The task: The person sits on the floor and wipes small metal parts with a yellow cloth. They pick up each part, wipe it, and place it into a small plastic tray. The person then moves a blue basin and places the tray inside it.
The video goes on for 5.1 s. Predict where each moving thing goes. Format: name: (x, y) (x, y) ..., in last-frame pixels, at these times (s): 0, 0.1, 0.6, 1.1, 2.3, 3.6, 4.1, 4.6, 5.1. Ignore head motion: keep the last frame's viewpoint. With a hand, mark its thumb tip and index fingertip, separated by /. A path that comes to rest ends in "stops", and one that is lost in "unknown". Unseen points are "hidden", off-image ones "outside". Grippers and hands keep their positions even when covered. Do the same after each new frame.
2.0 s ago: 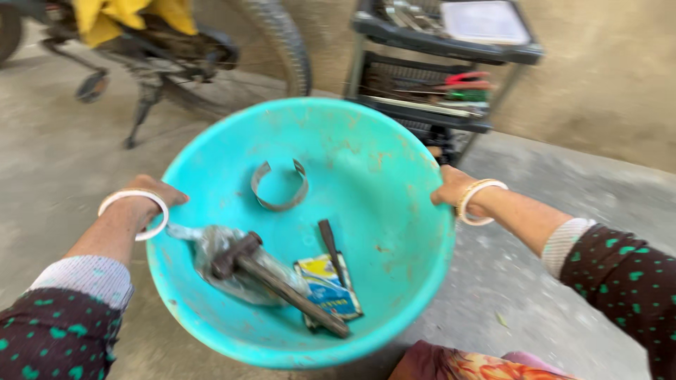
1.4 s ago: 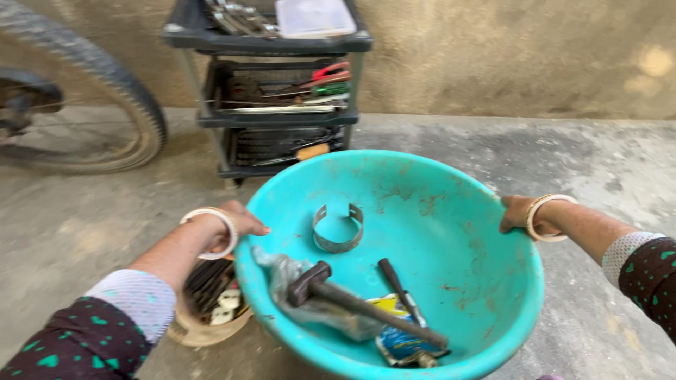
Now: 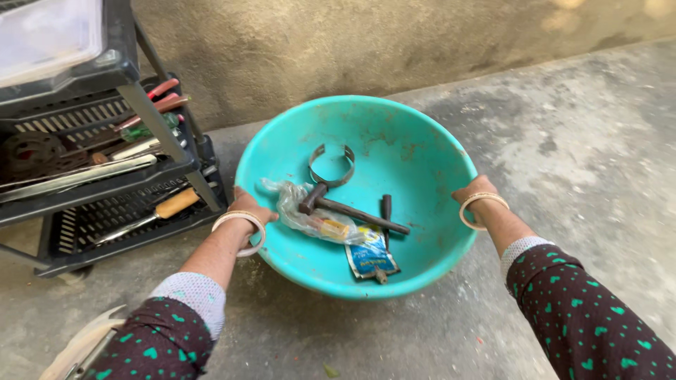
turquoise plastic basin: (356, 196) (355, 194) (350, 193) (347, 166) (330, 143) stops
cream plastic tray of small tools: (87, 354) (87, 354) (87, 354) (87, 354) outside outside (214, 319) (263, 247) (307, 216)
open metal ring band: (331, 166) (330, 165) (328, 166) (331, 139) (319, 130) stops
dark metal hammer: (352, 213) (351, 210) (350, 210) (344, 185) (339, 178) stops
left hand: (275, 218)/(241, 192) (275, 224)/(232, 205) (276, 237)/(249, 221) (275, 207)/(252, 203) outside/(81, 364) outside (140, 316)/(138, 317) (160, 231)/(153, 232) (226, 208)/(220, 209)
right hand: (455, 196)/(471, 195) (452, 204)/(463, 203) (456, 213)/(464, 202) (443, 203)/(453, 189) (180, 344)/(169, 320) (217, 326)/(205, 302) (258, 259)/(250, 238) (322, 190)/(312, 171) (349, 153)/(340, 138)

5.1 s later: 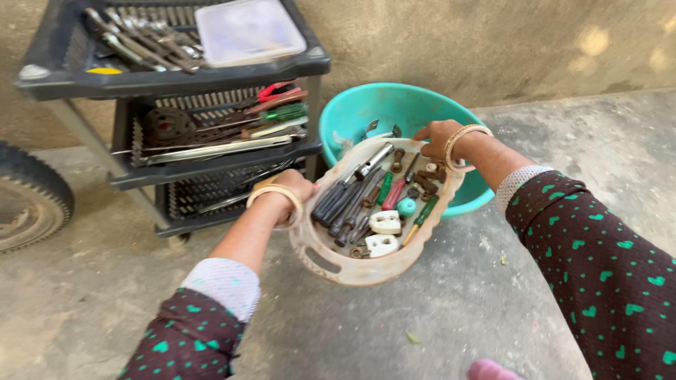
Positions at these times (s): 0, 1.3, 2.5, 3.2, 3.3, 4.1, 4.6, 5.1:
cream plastic tray of small tools: (375, 207) (414, 166) (403, 112) (401, 90) (398, 92) (395, 97) (406, 93) (403, 101)
open metal ring band: (380, 130) (380, 130) hidden hidden hidden (455, 108) (481, 112) (481, 112)
dark metal hammer: (396, 180) (396, 180) (396, 180) (396, 180) (396, 180) (396, 180) (393, 168) (404, 164)
left hand: (318, 188)/(307, 191) (363, 156)/(353, 160) (364, 103)/(344, 103) (353, 93)/(337, 98) (351, 96)/(335, 101) (348, 98)/(334, 101) (358, 94)/(342, 99) (355, 96)/(340, 99)
right hand: (426, 152)/(414, 141) (446, 149)/(444, 147) (463, 155)/(462, 150) (420, 169)/(414, 161) (409, 172)/(401, 160) (439, 184)/(435, 184) (417, 202)/(415, 189) (429, 210)/(410, 201)

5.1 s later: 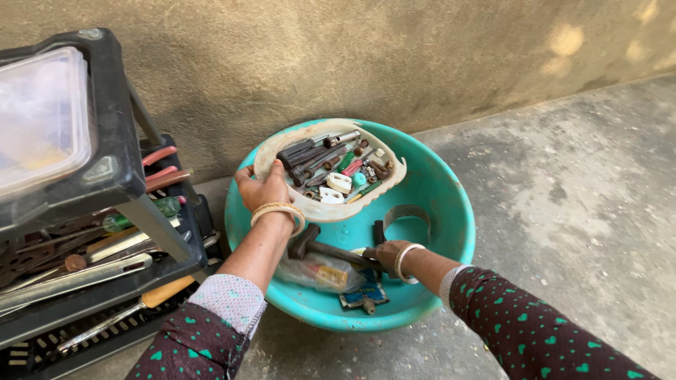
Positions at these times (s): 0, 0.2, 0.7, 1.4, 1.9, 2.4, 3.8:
cream plastic tray of small tools: (328, 169) (327, 165) (338, 167) (334, 199) (341, 209) (336, 215) (335, 214)
dark metal hammer: (336, 252) (351, 260) stops
left hand: (276, 157)/(258, 161) (276, 155)/(259, 160) (281, 153)/(264, 158) (290, 190)/(271, 186) (301, 203)/(289, 198) (302, 222)/(277, 208) (286, 222)/(272, 200)
right hand: (389, 271)/(368, 259) (389, 236)/(377, 232) (421, 151)/(414, 159) (397, 194)/(401, 197) (399, 208)/(405, 203) (387, 224)/(402, 212) (381, 239)/(378, 240)

